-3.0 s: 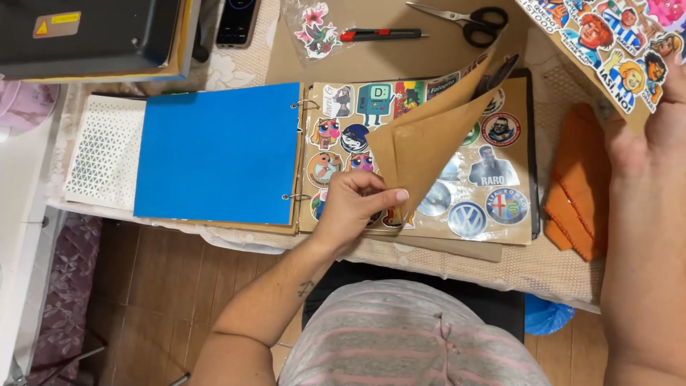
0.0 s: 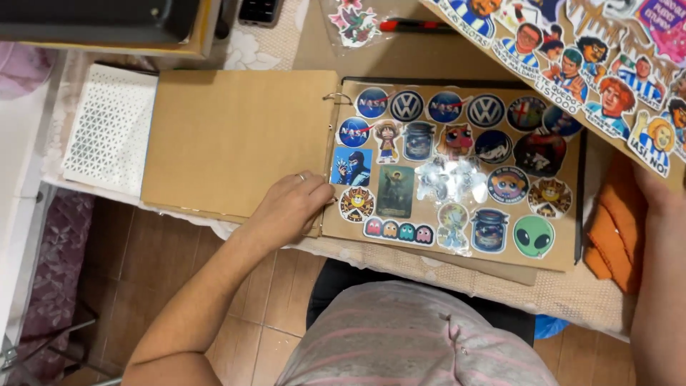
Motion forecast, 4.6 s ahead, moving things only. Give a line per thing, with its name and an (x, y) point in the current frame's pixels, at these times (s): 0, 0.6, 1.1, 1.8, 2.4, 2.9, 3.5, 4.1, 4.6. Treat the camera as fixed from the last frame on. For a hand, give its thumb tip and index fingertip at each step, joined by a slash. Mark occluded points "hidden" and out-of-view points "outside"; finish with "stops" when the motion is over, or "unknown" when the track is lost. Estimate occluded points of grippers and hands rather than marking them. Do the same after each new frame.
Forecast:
kraft sheet with cartoon portrait stickers: hidden (506, 143) (499, 145) (499, 145) (499, 145) (501, 139) (502, 143) (496, 140) (477, 151)
metal binder ring: (331, 199) (328, 202) (335, 202) (333, 198) (339, 198) (341, 197) (352, 192) (346, 192) (342, 192)
left hand: (326, 202)/(328, 199) (325, 206)/(325, 203) (334, 203)/(328, 204) (329, 201)/(327, 200) (340, 201)/(338, 200) (343, 200)/(342, 199) (357, 194)/(356, 190) (365, 178)/(349, 173) (342, 193)/(348, 190)

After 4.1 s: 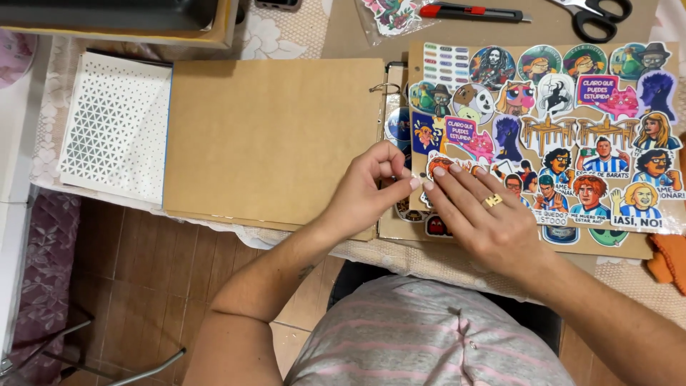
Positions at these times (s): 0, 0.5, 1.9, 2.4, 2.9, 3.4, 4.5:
kraft sheet with cartoon portrait stickers: (544, 134) (527, 147) (527, 153) (522, 155) (521, 151) (523, 149) (525, 143)
red and black utility knife: (472, 13) (472, 13) (472, 13) (472, 13) (472, 13) hidden (483, 175)
metal binder ring: (395, 197) (386, 197) (395, 191) (386, 191) hidden hidden (374, 194)
left hand: (417, 182)/(400, 177) (382, 197)/(389, 194) (385, 194)/(391, 189) (384, 190)/(388, 173) (396, 180)/(380, 130) (401, 162)/(402, 168) (398, 163)/(400, 175)
right hand: (443, 211)/(427, 187) (406, 222)/(398, 215) (399, 230)/(392, 213) (393, 224)/(388, 210) (444, 125)/(442, 107) unknown

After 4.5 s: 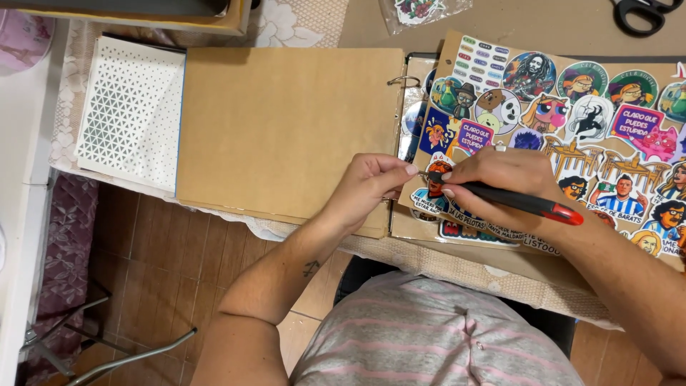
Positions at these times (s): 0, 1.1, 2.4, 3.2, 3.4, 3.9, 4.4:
kraft sheet with cartoon portrait stickers: (557, 152) (563, 162) (557, 166) (555, 165) (555, 164) (545, 172) (532, 183)
red and black utility knife: (509, 199) (504, 237) (533, 90) outside (546, 15) stops
left hand: (416, 169)/(417, 181) (460, 105)/(456, 73) (451, 84)/(456, 70) (453, 85)/(451, 64) (445, 108)/(424, 66) (387, 202)/(394, 195) (380, 200)/(384, 196)
right hand: (446, 190)/(449, 184) (445, 217)/(442, 214) (473, 92)/(477, 80) (517, 13)/outside (412, 215)/(430, 170) (417, 227)/(407, 212) (398, 226)/(396, 217)

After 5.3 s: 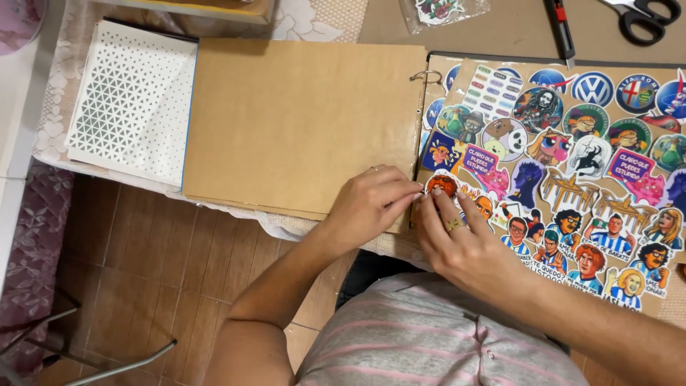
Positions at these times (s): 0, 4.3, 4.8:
kraft sheet with cartoon portrait stickers: (555, 188) (558, 224) (558, 224)
metal binder ring: (421, 192) (415, 196) (440, 186)
left hand: (416, 192)/(423, 188) (426, 201)/(411, 191) (459, 195)/(442, 187)
right hand: (429, 227)/(423, 214) outside unknown

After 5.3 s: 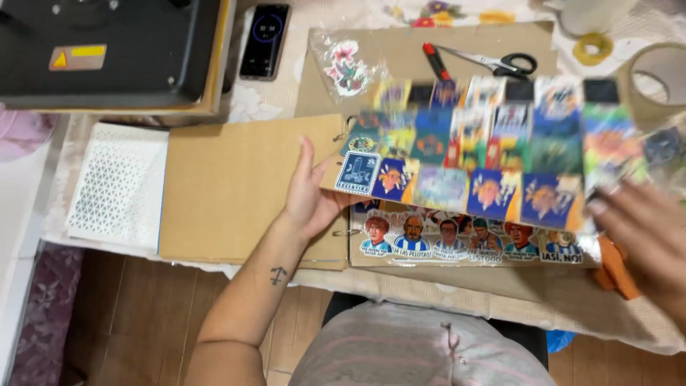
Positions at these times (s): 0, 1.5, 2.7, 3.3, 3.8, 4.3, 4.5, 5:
kraft sheet with rectangular stickers: (488, 150) (468, 170) (468, 159) (472, 162) (469, 166) (466, 176) (462, 174) (441, 189)
red and black utility knife: (437, 64) (445, 63) (420, 201) (417, 202) (440, 72) (459, 54) (467, 47) (467, 47)
left hand: (304, 139)/(366, 144) (364, 200)/(366, 195) (362, 201)/(369, 195) (362, 200)/(368, 191) (366, 199)/(367, 199) (367, 213)/(363, 217) (360, 209)/(360, 212) (341, 235)/(344, 221)
right hand: (586, 274)/(597, 204) (437, 40)/(443, 57) (381, 198)/(383, 205) (382, 202)/(383, 206) (418, 92)/(430, 79) unknown

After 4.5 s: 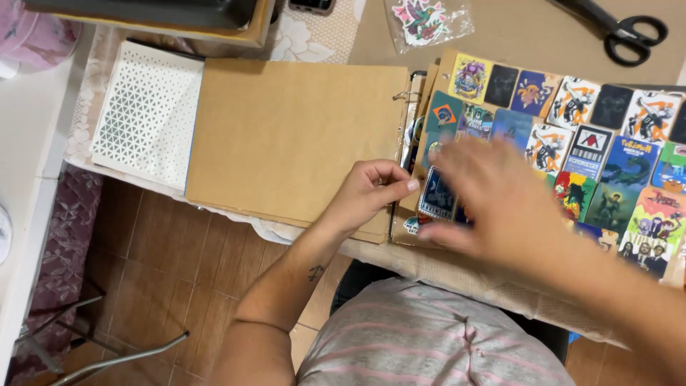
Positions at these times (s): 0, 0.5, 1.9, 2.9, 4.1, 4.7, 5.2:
kraft sheet with rectangular stickers: (547, 163) (527, 177) (526, 194) (543, 170) (533, 172) stops
left hand: (417, 185)/(416, 188) (389, 209)/(395, 195) (397, 207)/(403, 201) (398, 217)/(404, 205) (397, 213)/(401, 205) (395, 209)/(393, 206) (381, 201)/(379, 200)
right hand: (427, 214)/(436, 144) (423, 245)/(408, 221) (424, 237)/(406, 215) (558, 253)/(545, 215) (416, 201)/(416, 203) (397, 202)/(401, 200) (408, 206)/(406, 205)

